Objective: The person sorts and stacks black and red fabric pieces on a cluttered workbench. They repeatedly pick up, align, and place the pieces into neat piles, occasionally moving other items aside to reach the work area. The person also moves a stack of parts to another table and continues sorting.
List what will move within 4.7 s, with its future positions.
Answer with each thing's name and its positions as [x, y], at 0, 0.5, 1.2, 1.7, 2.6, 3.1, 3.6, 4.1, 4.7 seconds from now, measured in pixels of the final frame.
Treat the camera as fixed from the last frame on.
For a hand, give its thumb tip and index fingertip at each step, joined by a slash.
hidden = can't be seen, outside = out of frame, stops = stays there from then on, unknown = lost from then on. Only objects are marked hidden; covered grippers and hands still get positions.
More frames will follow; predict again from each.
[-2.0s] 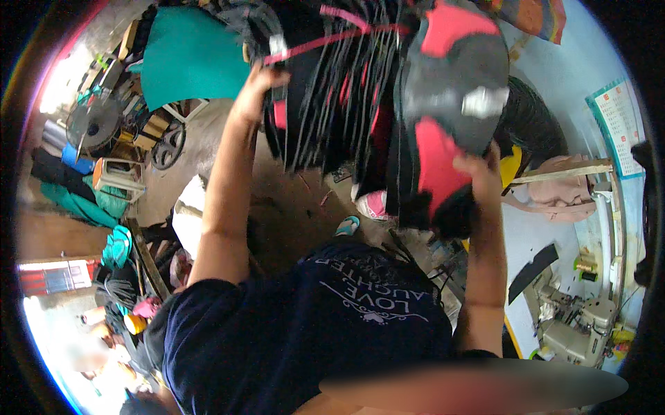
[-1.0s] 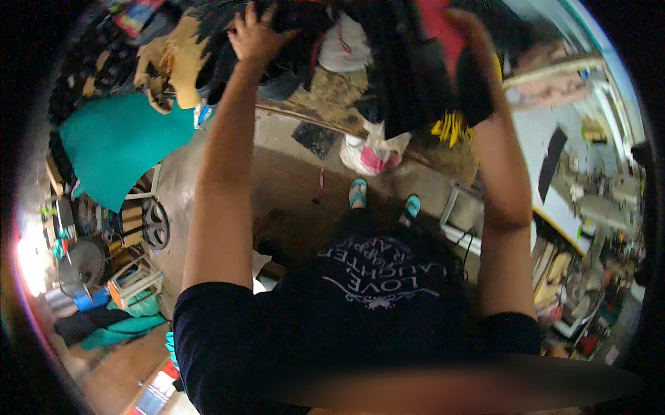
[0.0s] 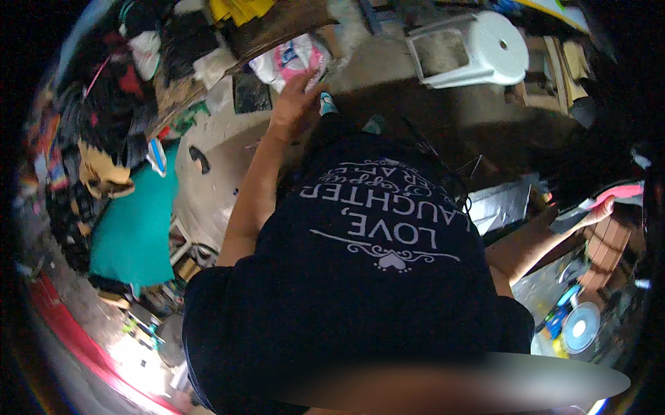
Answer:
stack of black and red shoe uppers: [603, 166] [569, 217] [499, 214] [489, 237] [494, 241] [501, 124] [482, 49] [430, 11] outside
left hand: [313, 96]/[319, 83] [358, 74]/[365, 67] [373, 89]/[375, 85] [392, 98]/[392, 97] [418, 126]/[421, 125] [479, 114]/[480, 115] [466, 63]/[475, 61] [420, 32]/[424, 26] outside
right hand: [614, 196]/[613, 176] [567, 229]/[566, 222] [489, 214]/[493, 224] [483, 235]/[484, 243] [486, 245]/[486, 245] [491, 168]/[495, 161] [510, 92]/[494, 69] [468, 44]/[446, 29] outside

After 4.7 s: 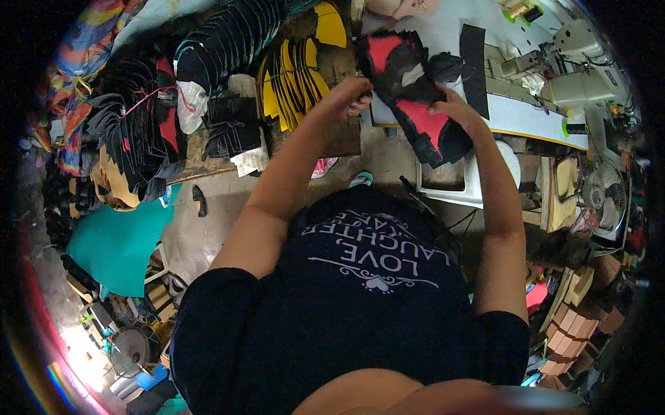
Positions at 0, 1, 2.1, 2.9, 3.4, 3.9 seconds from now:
stack of black and red shoe uppers: [414, 91] [467, 78] [546, 346] [540, 362] [535, 378] [524, 376]
left hand: [373, 82]/[372, 90] [399, 52]/[391, 43] [529, 292]/[526, 294] [532, 336]/[530, 337] [538, 373]/[527, 367] [529, 371]/[517, 368]
right hand: [430, 110]/[431, 86] [472, 85]/[454, 73] [531, 345]/[535, 333] [528, 362]/[525, 356] [520, 374]/[516, 374] [514, 368]/[510, 369]

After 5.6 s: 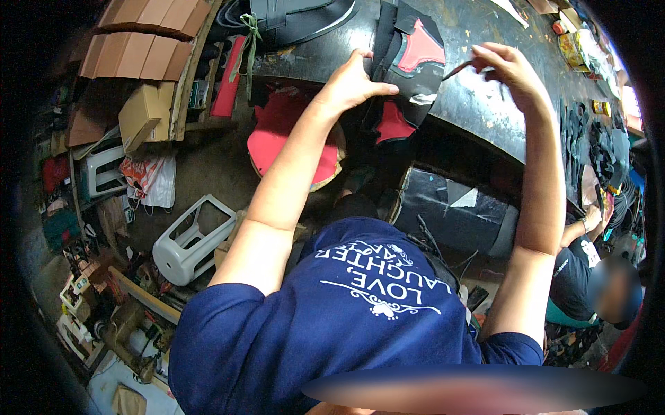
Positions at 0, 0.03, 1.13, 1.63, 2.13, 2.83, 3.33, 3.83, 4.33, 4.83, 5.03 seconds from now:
thin grey tying strip: [457, 70] [452, 71] [381, 47] [381, 57] [379, 39] [401, 47] [399, 46] [402, 41] [404, 49] [395, 52] [397, 50]
left hand: [399, 91]/[370, 61] [399, 92]/[370, 61] [378, 43]/[375, 22] [380, 64]/[377, 51] [347, 58]/[331, 40] [372, 57]/[370, 54] [389, 42]/[389, 33] [403, 42]/[421, 22] [388, 44]/[386, 16] [386, 53]/[391, 46] [396, 53]/[393, 49]
right hand: [470, 56]/[474, 70] [459, 57]/[456, 68] [382, 58]/[386, 53] [395, 61]/[392, 51] [407, 61]/[400, 47] [422, 65]/[413, 49] [406, 67]/[402, 49] [394, 57]/[398, 52] [394, 53]/[399, 50] [396, 50]/[399, 47] [399, 48]/[407, 45]

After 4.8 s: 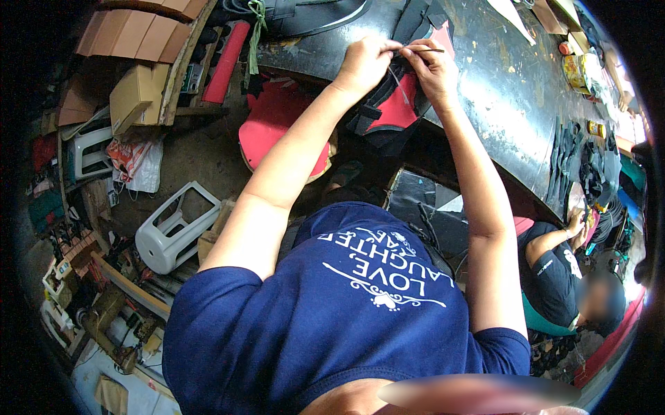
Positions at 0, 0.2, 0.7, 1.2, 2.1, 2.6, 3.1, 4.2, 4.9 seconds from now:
thin grey tying strip: [401, 54] [404, 51] [407, 49] [405, 47] [401, 51] [420, 49] [413, 51] [411, 54] [404, 59]
left hand: [392, 54]/[398, 47] [402, 55]/[400, 51] [400, 51]/[395, 52] [403, 47]/[397, 42] [385, 50]/[379, 46] [415, 52]/[415, 50] [412, 52]/[411, 52] [407, 48]/[409, 51] [387, 57]/[387, 59]
right hand: [403, 52]/[406, 50] [406, 50]/[415, 49] [404, 57]/[409, 41] [407, 51]/[407, 45] [426, 53]/[429, 54] [428, 34]/[415, 35] [414, 54]/[415, 29] [413, 55]/[417, 52] [429, 56]/[430, 54]

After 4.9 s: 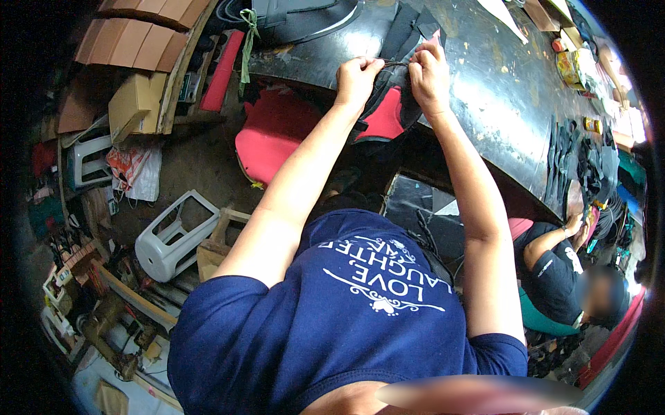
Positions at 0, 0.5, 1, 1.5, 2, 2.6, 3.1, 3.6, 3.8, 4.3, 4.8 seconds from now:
stack of black and red shoe uppers: [397, 79] [415, 85] [543, 304] [460, 401] [450, 401] [474, 403] [468, 414] [486, 411] [487, 400] [492, 405] [497, 404]
thin grey tying strip: [396, 63] [408, 75] [498, 270] [462, 392] [458, 388] [472, 395] [467, 411] outside [482, 401] [484, 406] [491, 406]
left hand: [379, 62]/[379, 63] [387, 65]/[375, 66] [492, 288]/[510, 209] [432, 364]/[450, 360] [434, 375]/[463, 374] [471, 385]/[480, 392] [477, 398]/[477, 410] [493, 401]/[494, 411] [484, 392]/[489, 400] [495, 403]/[490, 409] [500, 400]/[493, 405]
right hand: [421, 59]/[421, 57] [428, 95]/[426, 85] [473, 301]/[529, 246] [440, 410]/[454, 401] [438, 404]/[441, 396] [448, 404]/[454, 392] outside/[444, 414] outside [477, 404]/[471, 408] outside/[473, 411] [488, 404]/[488, 413]

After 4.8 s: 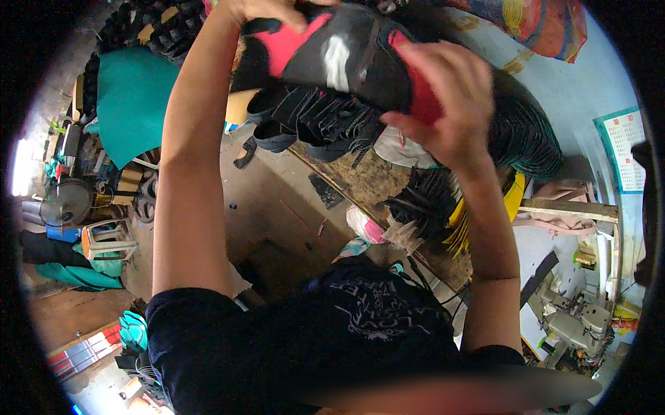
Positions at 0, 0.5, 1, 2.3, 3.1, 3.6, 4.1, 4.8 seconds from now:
stack of black and red shoe uppers: [338, 57] [367, 67] [441, 110] hidden hidden hidden hidden hidden
thin grey tying strip: [369, 50] [378, 62] hidden hidden hidden hidden hidden hidden
left hand: [306, 35]/[336, 12] [368, 73]/[363, 37] [443, 118]/[449, 80] [481, 376]/[483, 375] outside outside outside outside
right hand: [394, 104]/[414, 50] [381, 116]/[388, 73] [491, 335]/[508, 312] outside outside outside outside outside

